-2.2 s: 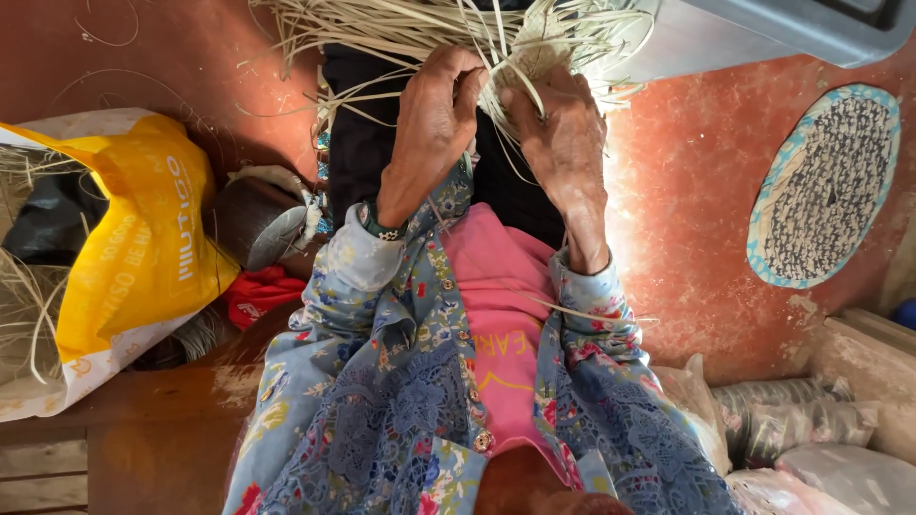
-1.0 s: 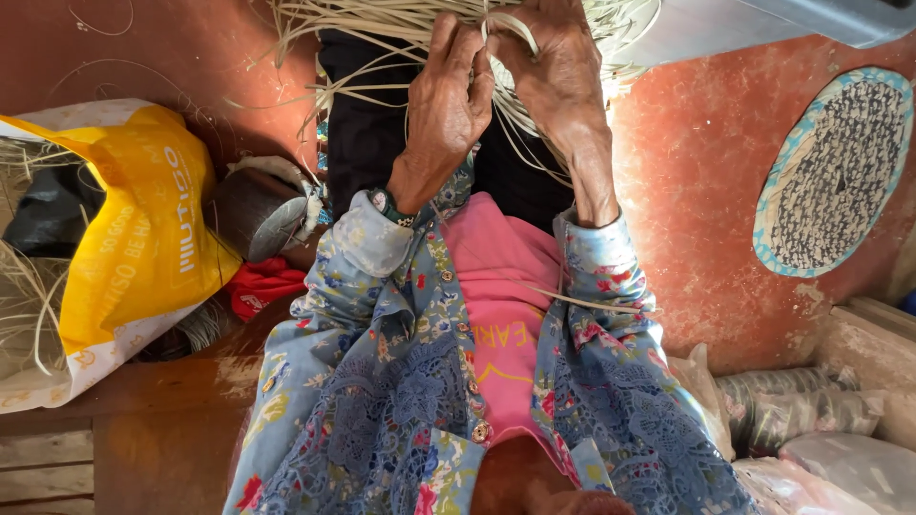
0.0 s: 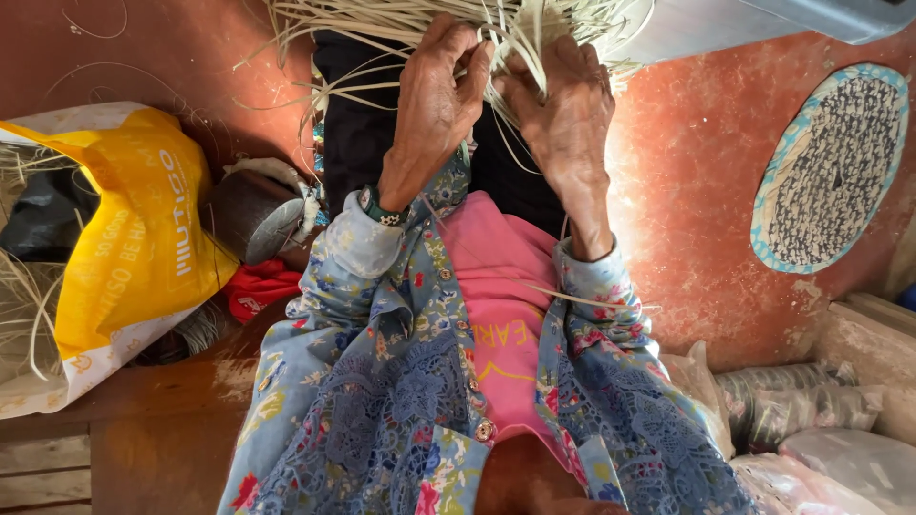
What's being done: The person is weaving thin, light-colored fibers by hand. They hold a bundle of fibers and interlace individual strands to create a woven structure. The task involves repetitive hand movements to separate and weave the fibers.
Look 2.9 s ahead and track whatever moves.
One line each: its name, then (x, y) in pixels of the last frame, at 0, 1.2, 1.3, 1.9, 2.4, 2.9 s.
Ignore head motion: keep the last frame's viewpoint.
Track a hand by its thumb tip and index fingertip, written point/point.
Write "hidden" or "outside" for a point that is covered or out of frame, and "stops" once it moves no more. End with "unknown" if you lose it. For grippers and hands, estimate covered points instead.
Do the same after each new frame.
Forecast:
right hand: (502, 82)/(522, 75) (501, 13)/outside unknown

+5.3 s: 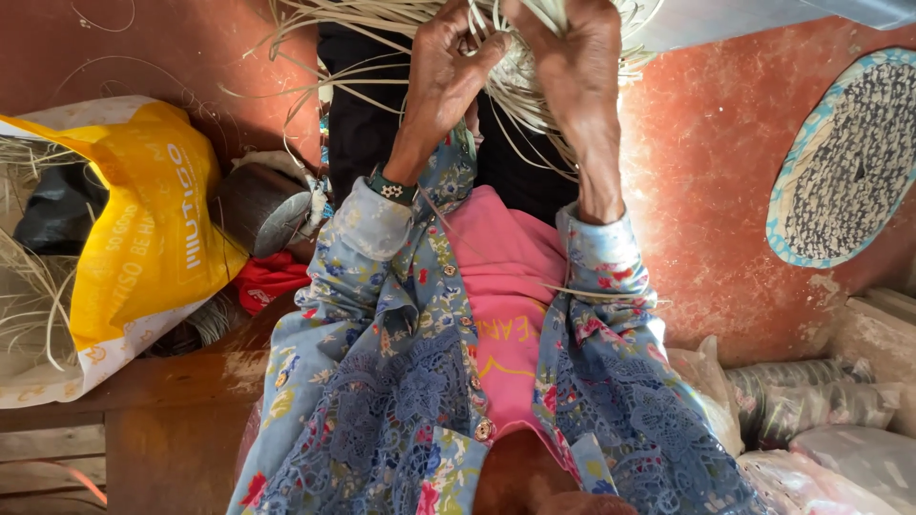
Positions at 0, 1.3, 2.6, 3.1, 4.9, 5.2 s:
left hand: (506, 35)/(494, 46) (492, 40)/(488, 44) (501, 41)/(486, 52) (477, 23)/(484, 11) (301, 39)/(294, 41) (291, 61)/(285, 62)
right hand: (498, 6)/outside (541, 54)/(589, 51) (510, 32)/(507, 27) (593, 33)/outside (479, 140)/(512, 82) (485, 147)/(511, 92)

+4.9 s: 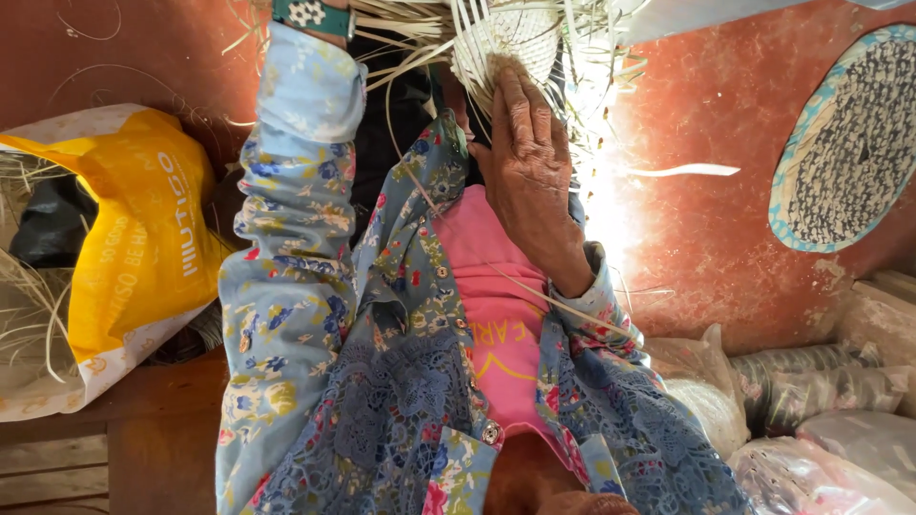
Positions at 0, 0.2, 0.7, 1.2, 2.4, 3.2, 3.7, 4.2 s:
partly woven straw piece with loose fiber ends: (511, 43) (511, 41) (517, 51) (516, 48) (488, 61) (482, 65) stops
single long pale fiber strand: hidden hidden hidden (331, 114) (490, 137) (325, 105) (537, 82) (537, 88)
left hand: (284, 44)/(277, 46) (275, 66)/(270, 67) unknown
right hand: (468, 141)/(498, 82) (473, 148)/(497, 91) (551, 178)/(550, 178) (524, 70)/(553, 18) (488, 31)/(478, 18) (476, 35)/(473, 29) (471, 37)/(471, 38) (479, 22)/(485, 6)

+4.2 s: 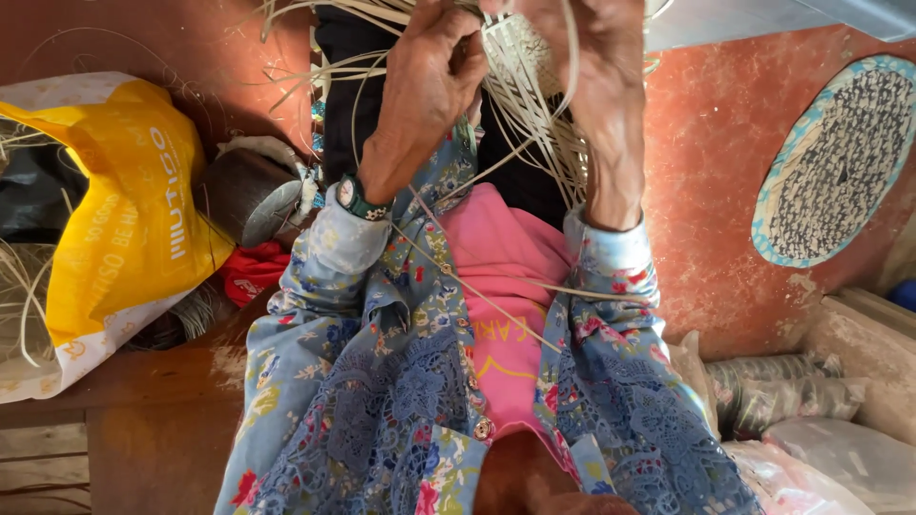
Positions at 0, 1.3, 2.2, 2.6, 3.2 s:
single long pale fiber strand: (571, 79) (587, 89) (553, 46) hidden hidden
right hand: (520, 4)/outside (511, 22)/(505, 21) (505, 29)/(496, 15) (490, 33)/(479, 13) (535, 69)/(524, 79)

